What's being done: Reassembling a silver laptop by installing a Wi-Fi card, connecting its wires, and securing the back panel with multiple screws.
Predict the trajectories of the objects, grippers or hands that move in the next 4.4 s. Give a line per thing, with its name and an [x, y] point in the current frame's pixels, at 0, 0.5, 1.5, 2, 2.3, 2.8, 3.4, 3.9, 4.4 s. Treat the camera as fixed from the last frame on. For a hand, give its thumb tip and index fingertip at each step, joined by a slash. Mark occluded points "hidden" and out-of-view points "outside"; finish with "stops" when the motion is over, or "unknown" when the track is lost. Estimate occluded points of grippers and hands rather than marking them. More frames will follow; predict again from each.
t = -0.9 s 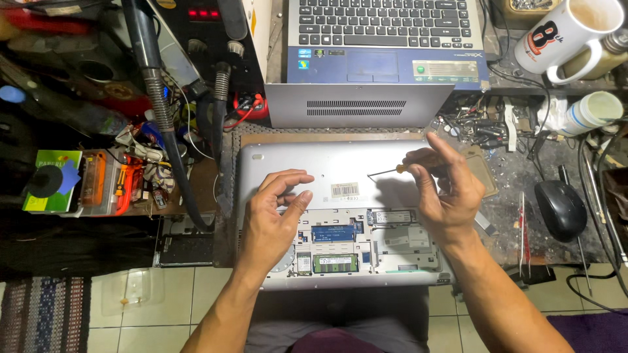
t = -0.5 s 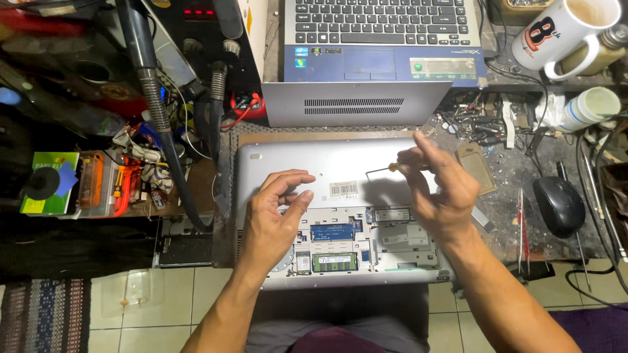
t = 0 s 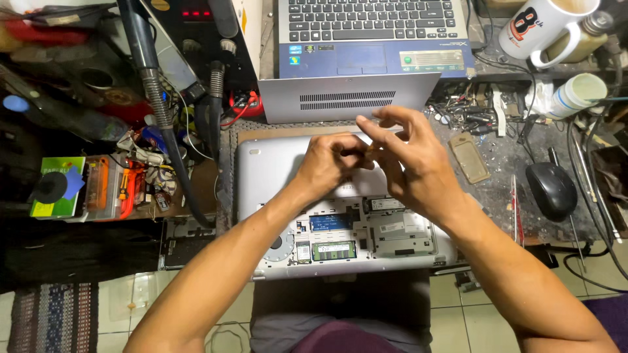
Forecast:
small yellow-handled screwdriver: [373, 154] [374, 146] [375, 141] [371, 145] [368, 144] [372, 146] [372, 148] [472, 151] [524, 163]
left hand: [367, 164]/[373, 159] [368, 162]/[377, 161] [367, 160]/[371, 160] [370, 159]/[376, 163] [352, 156]/[365, 158] [358, 157]/[375, 158] [356, 164]/[372, 165] [364, 160]/[373, 151] [368, 170]/[375, 169]
right hand: [372, 144]/[360, 121] [371, 146]/[373, 143] [352, 140]/[401, 150] [369, 148]/[364, 129] [367, 146]/[361, 126] [375, 143]/[358, 129] [367, 149]/[358, 125] [484, 140]/[515, 112] [537, 158]/[560, 141]

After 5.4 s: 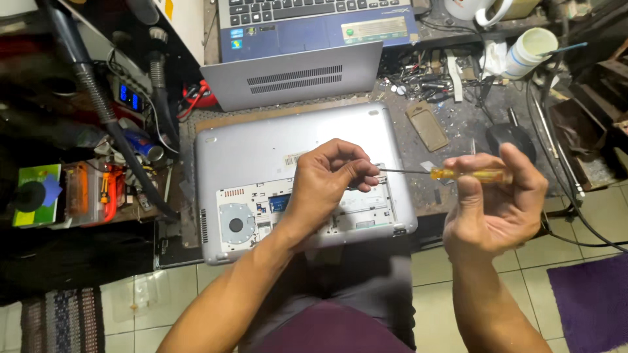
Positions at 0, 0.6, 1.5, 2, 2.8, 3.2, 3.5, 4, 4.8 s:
small yellow-handled screwdriver: [442, 174] [371, 192] [364, 193] [354, 233] [335, 238] [328, 237] [321, 238] [323, 237] hidden
left hand: [371, 160]/[368, 161] [323, 186]/[327, 188] [322, 188]/[325, 191] [278, 197]/[283, 189] [252, 209]/[256, 202] [331, 237]/[335, 233] [333, 246]/[329, 239] [320, 237]/[324, 240] [332, 240]/[330, 243]
right hand: [469, 172]/[507, 151] [387, 202]/[417, 173] [374, 196]/[408, 161] [367, 230]/[377, 198] [342, 235]/[332, 218] [327, 235]/[309, 216] [375, 258]/[320, 253] [350, 256]/[307, 221] [322, 243]/[311, 227]

